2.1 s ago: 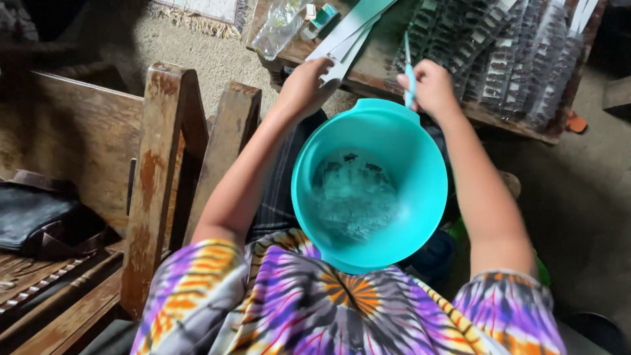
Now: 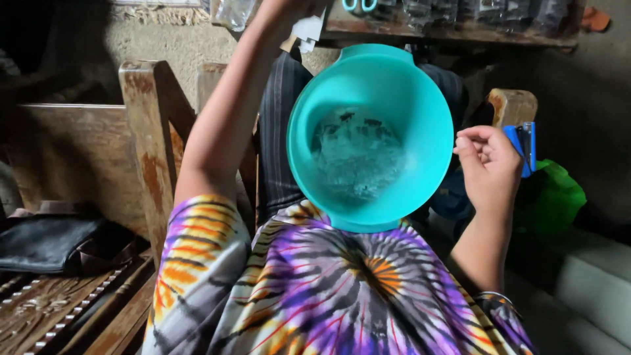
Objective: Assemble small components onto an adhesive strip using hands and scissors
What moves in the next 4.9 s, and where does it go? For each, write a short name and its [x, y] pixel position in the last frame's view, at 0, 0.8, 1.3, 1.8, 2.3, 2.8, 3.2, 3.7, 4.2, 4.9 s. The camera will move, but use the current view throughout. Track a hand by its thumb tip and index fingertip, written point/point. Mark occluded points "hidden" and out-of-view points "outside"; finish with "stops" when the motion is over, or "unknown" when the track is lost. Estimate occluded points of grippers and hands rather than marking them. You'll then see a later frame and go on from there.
narrow white paper strip: hidden [314, 79] [386, 79] [371, 85] [372, 60] [382, 86] outside outside stops
wide white cardboard strip: hidden hidden hidden hidden hidden hidden hidden hidden outside [410, 18]
bunch of paper strips: [308, 30] [284, 46] [284, 46] [284, 46] [284, 46] outside outside outside outside [296, 58]
left hand: outside [334, 138]/[347, 117] [360, 165]/[356, 157] [360, 139]/[363, 137] [284, 20]/[292, 18] [311, 23]/[308, 13] [314, 20]/[309, 3] outside outside [366, 134]/[359, 134]
right hand: [463, 138]/[463, 134] [403, 147]/[407, 137] [379, 153]/[381, 131] [377, 141]/[379, 118] [364, 121]/[355, 109] [390, 76]/[377, 68] outside outside outside [371, 40]/[378, 4]

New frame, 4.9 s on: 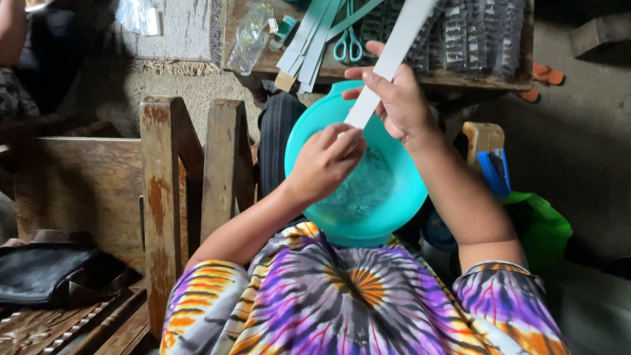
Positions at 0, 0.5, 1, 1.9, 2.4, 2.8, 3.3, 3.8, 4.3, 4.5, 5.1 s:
wide white cardboard strip: [393, 54] [346, 96] [321, 130] [339, 137] [338, 127] [346, 138] [349, 135] [351, 135] [352, 132] stops
small clear packet with dark contents: hidden hidden hidden hidden hidden [385, 159] [377, 171] [382, 178] [380, 169] stops
left hand: [363, 144]/[357, 144] [327, 173]/[335, 162] [312, 194]/[310, 164] [337, 204]/[340, 186] [333, 204]/[328, 211] [357, 193]/[350, 179] [374, 184]/[364, 167] [374, 184]/[363, 163] [373, 185]/[365, 150] [374, 184]/[363, 156] [374, 183]/[357, 161]
right hand: [364, 72]/[368, 47] [335, 97]/[334, 77] [375, 140]/[369, 128] [358, 177]/[364, 162] [375, 155]/[379, 156] [398, 156]/[390, 149] [385, 178]/[391, 167] [378, 179]/[383, 181] [377, 182]/[380, 181] [377, 180]/[381, 179] [387, 172]/[409, 157]

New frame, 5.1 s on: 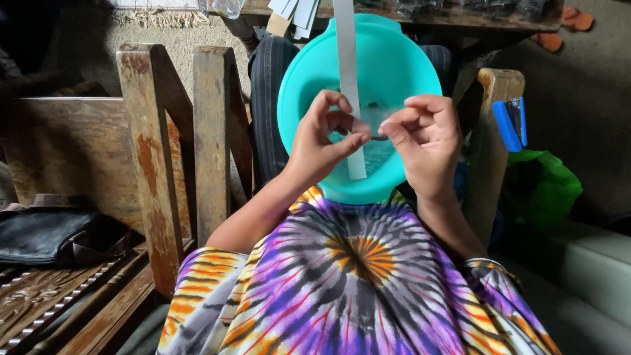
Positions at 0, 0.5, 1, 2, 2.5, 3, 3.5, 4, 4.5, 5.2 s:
left hand: [370, 136]/[352, 111] [370, 124]/[341, 122] [369, 124]/[376, 117] [363, 121]/[366, 116] [359, 116]/[365, 111] [365, 121]/[371, 121] [370, 126]/[374, 127] [359, 122]/[366, 120] [371, 118]/[376, 116] [364, 134]/[375, 132]
right hand: [386, 124]/[410, 105] [388, 123]/[407, 122] [385, 124]/[392, 117] [383, 119]/[386, 121] [381, 118]/[383, 103] [379, 116]/[375, 119] [405, 119]/[399, 123] [383, 124]/[383, 118] [379, 115]/[382, 122] [395, 117]/[395, 121]

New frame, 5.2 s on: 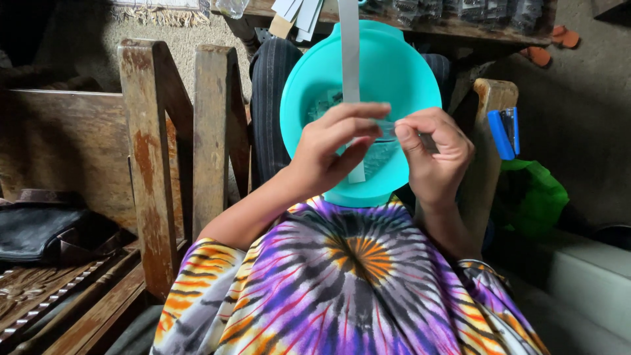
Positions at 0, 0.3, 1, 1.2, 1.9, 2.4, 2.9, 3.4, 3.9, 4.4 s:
left hand: [370, 138]/[380, 136] [370, 131]/[383, 123] [372, 125]/[377, 113] [371, 120]/[375, 116] [373, 125]/[381, 119] [384, 129]/[384, 126] [369, 129]/[369, 131] [365, 124]/[366, 133] [379, 127]/[381, 119] [373, 126]/[380, 122]
right hand: [400, 122]/[399, 127] [403, 126]/[397, 118] [394, 125]/[397, 118] [395, 123]/[395, 118] [394, 125]/[398, 120] [391, 124]/[387, 122] [417, 117]/[409, 121] [390, 122]/[391, 126] [398, 122]/[399, 126] [385, 123]/[387, 126]

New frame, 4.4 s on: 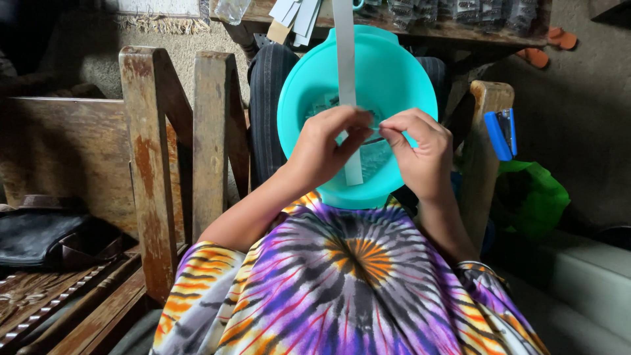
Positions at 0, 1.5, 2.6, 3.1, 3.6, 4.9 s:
wide white cardboard strip: [346, 82] [325, 65] [360, 63] [372, 64] [355, 70] [357, 73]
small clear packet with dark contents: [376, 134] [388, 162] [365, 152] [360, 152] [353, 149] [354, 150]
left hand: [369, 128]/[375, 124] [322, 103]/[316, 77] [344, 126]/[366, 99] [348, 127]/[375, 104] [345, 131]/[340, 106] [344, 135]/[357, 123]
right hand: [381, 125]/[383, 128] [396, 149]/[399, 150] [370, 141]/[373, 143] [363, 146]/[367, 144] [354, 139]/[359, 140] [352, 143]/[360, 143]

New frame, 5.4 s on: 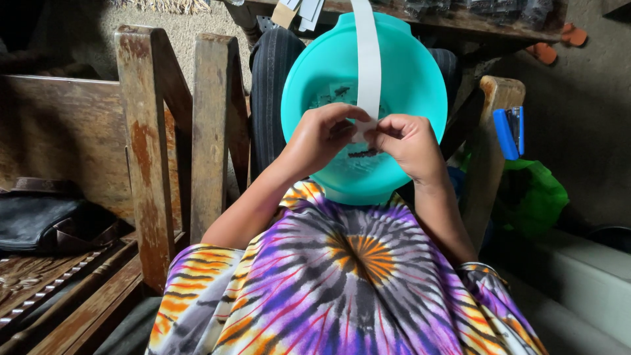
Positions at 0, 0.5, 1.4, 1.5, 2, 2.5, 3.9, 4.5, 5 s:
blue stapler: [510, 133] [510, 133] [510, 133] [510, 133] [510, 133] [511, 134] [432, 123] [393, 147] [394, 145]
left hand: [352, 129]/[368, 117] [361, 131]/[360, 123] [355, 133]/[351, 137] [357, 133]/[353, 137] [361, 129]/[354, 134] [360, 129]/[352, 134] [358, 144]/[362, 134] [354, 138]/[358, 136] [372, 147]/[367, 118]
right hand: [359, 136]/[369, 138] [362, 132]/[372, 138] [483, 282]/[455, 256] outside/[449, 351] [496, 329]/[484, 332] [505, 125]/[505, 104] [416, 139]/[422, 109] [375, 160]/[385, 136] [376, 156]/[389, 136]

